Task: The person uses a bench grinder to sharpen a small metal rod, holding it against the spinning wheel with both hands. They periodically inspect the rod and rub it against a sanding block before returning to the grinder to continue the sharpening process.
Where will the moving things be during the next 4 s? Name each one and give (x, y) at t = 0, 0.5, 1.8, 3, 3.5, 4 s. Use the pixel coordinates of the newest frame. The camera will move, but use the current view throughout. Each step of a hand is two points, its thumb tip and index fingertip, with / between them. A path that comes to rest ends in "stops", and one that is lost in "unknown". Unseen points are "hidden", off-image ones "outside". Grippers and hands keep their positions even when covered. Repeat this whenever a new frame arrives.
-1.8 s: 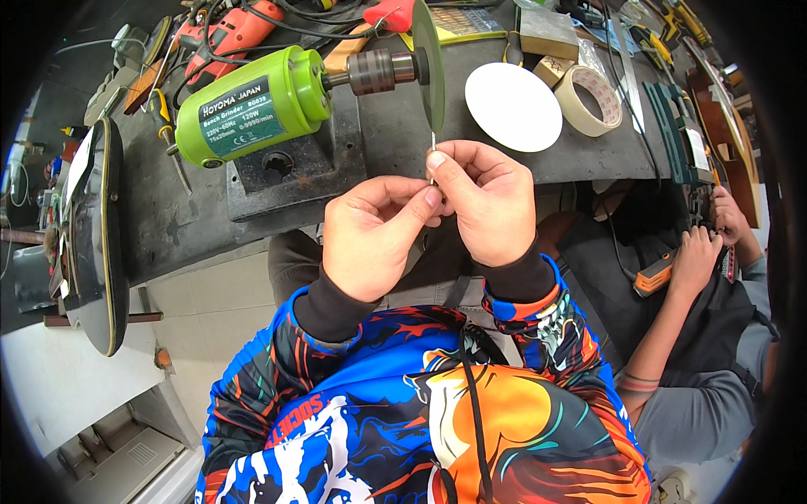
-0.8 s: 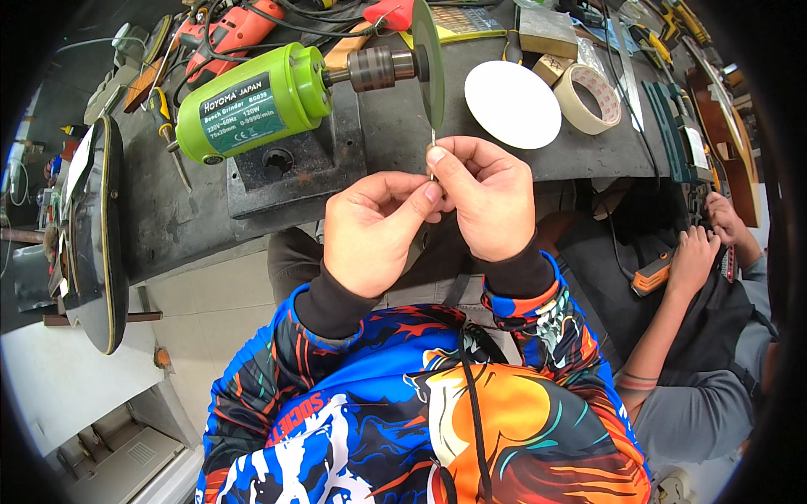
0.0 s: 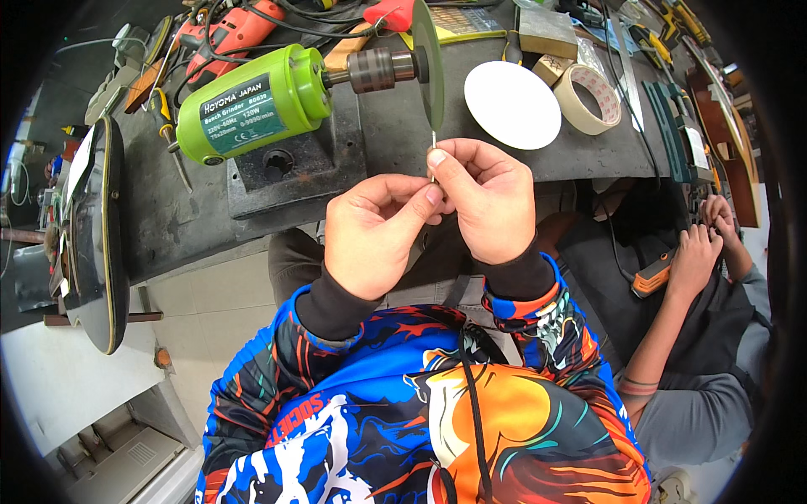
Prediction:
thin metal rod: (434, 156) (432, 156) (451, 185) (466, 207) (439, 160) (435, 155)
left hand: (434, 191)/(436, 189) (433, 190)/(435, 188) (447, 228)/(444, 217) (455, 258)/(452, 244) (437, 200)/(437, 193) (434, 194)/(437, 189)
right hand: (437, 153)/(430, 157) (436, 153)/(430, 156) (455, 188)/(443, 182) (464, 212)/(453, 202) (441, 163)/(436, 161) (437, 157)/(432, 158)

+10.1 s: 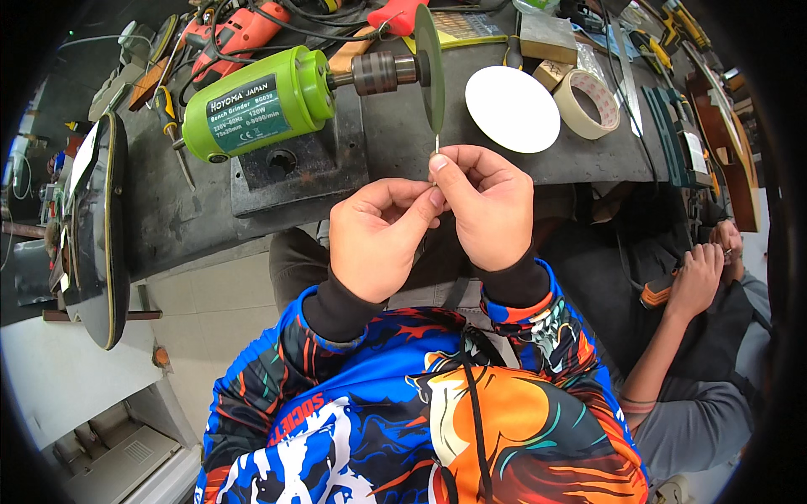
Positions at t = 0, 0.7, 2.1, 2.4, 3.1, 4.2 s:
thin metal rod: (436, 160) (438, 160) (436, 159) (437, 160) (436, 158) (478, 207)
left hand: (437, 194)/(435, 193) (438, 196)/(438, 191) (436, 193)/(438, 189) (436, 195)/(435, 191) (436, 192)/(435, 190) (473, 258)/(466, 244)

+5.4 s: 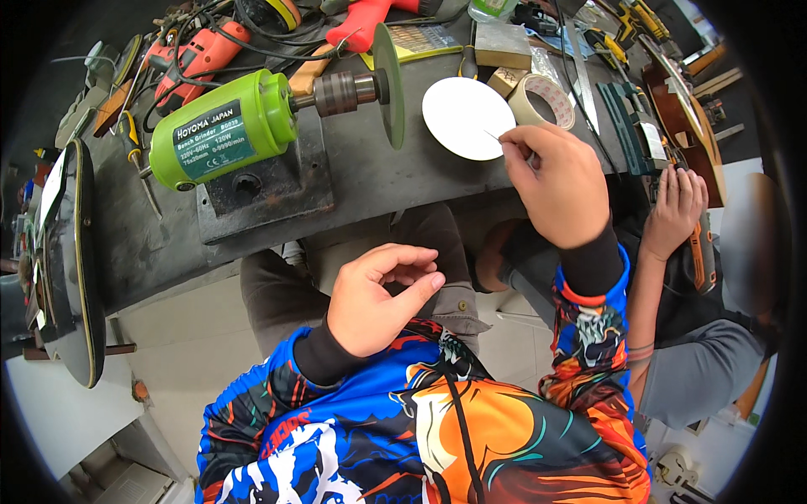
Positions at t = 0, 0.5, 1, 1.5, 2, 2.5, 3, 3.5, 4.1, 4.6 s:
thin metal rod: (502, 141) (496, 118) (411, 186) (399, 184) stops
left hand: (437, 283)/(434, 257) (416, 282)/(415, 261) (388, 240)/(384, 217) (394, 222)/(388, 202) stops
right hand: (516, 150)/(513, 142) (515, 129)/(516, 127) (414, 184)/(409, 183) (402, 180)/(395, 180) stops

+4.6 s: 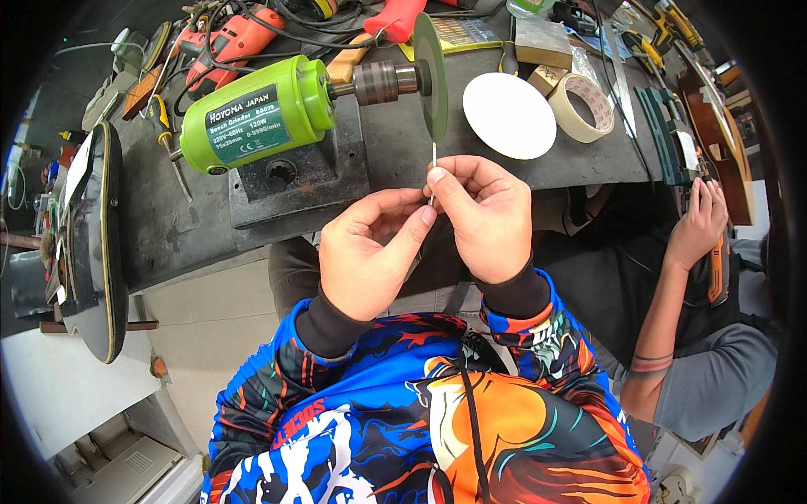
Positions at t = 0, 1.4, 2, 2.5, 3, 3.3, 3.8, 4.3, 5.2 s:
thin metal rod: (434, 174) (433, 172) (433, 171) (432, 171) (432, 171) (432, 171) (470, 217) (499, 185) (431, 175)

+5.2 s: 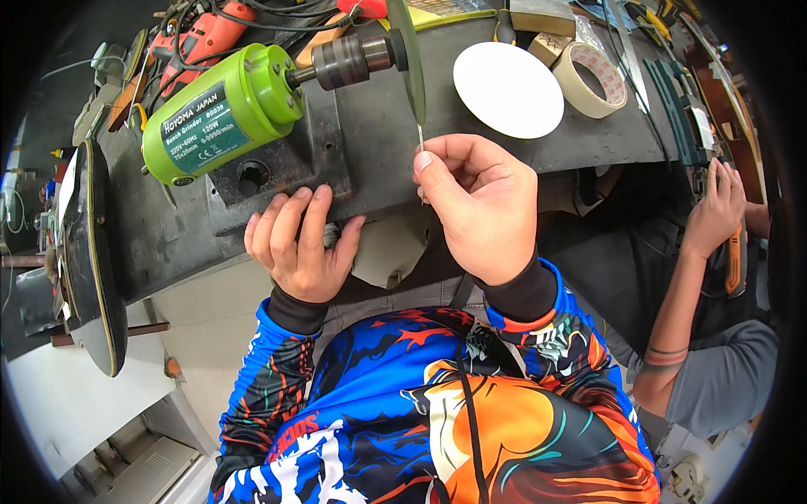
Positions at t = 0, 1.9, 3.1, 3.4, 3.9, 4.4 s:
thin metal rod: (422, 161) hidden (498, 200) (540, 109) (538, 88) (425, 162)

